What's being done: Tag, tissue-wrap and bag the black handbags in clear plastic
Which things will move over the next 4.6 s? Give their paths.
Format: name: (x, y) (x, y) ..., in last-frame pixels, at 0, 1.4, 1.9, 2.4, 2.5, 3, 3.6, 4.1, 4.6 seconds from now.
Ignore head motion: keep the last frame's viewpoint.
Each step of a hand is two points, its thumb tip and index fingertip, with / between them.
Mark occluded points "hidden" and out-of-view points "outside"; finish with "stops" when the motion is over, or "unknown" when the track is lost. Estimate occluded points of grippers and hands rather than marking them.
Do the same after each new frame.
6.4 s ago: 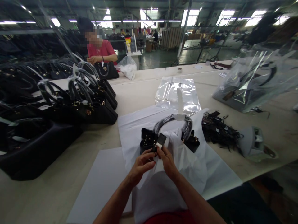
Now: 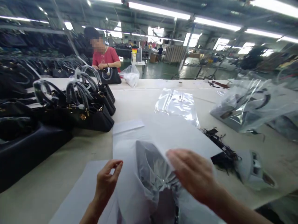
white tissue sheet: (161, 171) hidden hidden hidden hidden (164, 131) stops
clear plastic bag: (176, 106) (179, 107) (179, 108) (178, 109) (176, 110) (160, 117) (155, 118) (155, 118) (158, 118)
right hand: (177, 167)/(167, 159) (171, 110)/(173, 107) (171, 113)/(171, 114) (163, 119)/(164, 121) (163, 121)/(164, 122) (164, 130)/(167, 130) (161, 130)/(166, 128) (161, 127)/(165, 129) (164, 127)/(167, 129)

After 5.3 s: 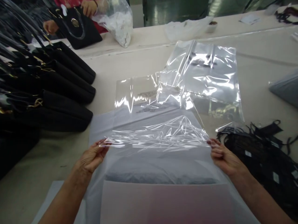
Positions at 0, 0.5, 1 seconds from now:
clear plastic bag: (156, 113) (158, 122) (158, 130)
left hand: (107, 144)/(104, 141) (115, 154)/(114, 163) (98, 173)/(101, 162)
right hand: (208, 145)/(213, 141) (205, 162)/(202, 165) (212, 189)/(205, 173)

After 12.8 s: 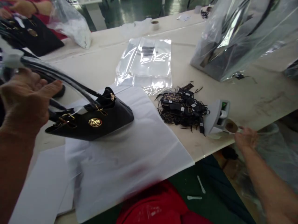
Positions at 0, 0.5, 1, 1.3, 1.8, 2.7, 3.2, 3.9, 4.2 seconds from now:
white tissue sheet: (126, 156) (126, 156) (126, 156) (122, 158) (124, 157) (125, 160) (127, 176) (100, 156) (99, 143)
right hand: (237, 129)/(237, 128) (144, 192)/(140, 188) (142, 187)/(135, 181) (141, 190)/(133, 184) (137, 176)/(132, 174) (146, 173)/(146, 176) (131, 160)/(129, 161) (81, 108)/(85, 110) (57, 87)/(58, 69)

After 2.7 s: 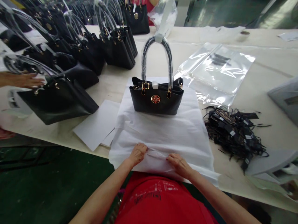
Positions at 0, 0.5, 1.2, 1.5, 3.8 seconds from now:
black handbag: (156, 98) (156, 98) (156, 98) (156, 98) (159, 131)
white tissue sheet: (161, 140) (163, 151) (153, 125) (154, 115) (155, 117)
left hand: (145, 150)/(146, 152) (156, 152)/(161, 144) (152, 80)/(155, 75) (156, 80)/(157, 83) (165, 128)/(167, 122)
right hand: (169, 162)/(167, 163) (168, 143)/(165, 143) (166, 83)/(165, 86) (165, 62)/(173, 49) (159, 77)/(158, 81)

